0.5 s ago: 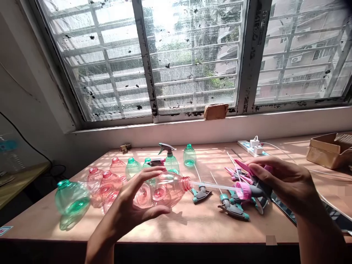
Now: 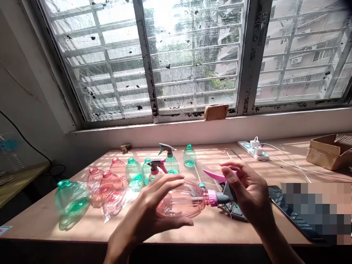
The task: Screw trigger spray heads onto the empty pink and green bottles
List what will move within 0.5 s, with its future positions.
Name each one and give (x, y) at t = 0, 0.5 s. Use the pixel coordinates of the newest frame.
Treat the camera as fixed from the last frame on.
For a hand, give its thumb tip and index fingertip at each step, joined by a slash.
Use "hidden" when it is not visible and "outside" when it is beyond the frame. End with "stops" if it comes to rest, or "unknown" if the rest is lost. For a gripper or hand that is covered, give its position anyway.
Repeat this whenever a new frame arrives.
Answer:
clear pink plastic bottle: (181, 200) (171, 204)
left hand: (190, 225)/(187, 184) (179, 232)/(176, 184)
right hand: (222, 169)/(219, 169) (231, 191)/(216, 169)

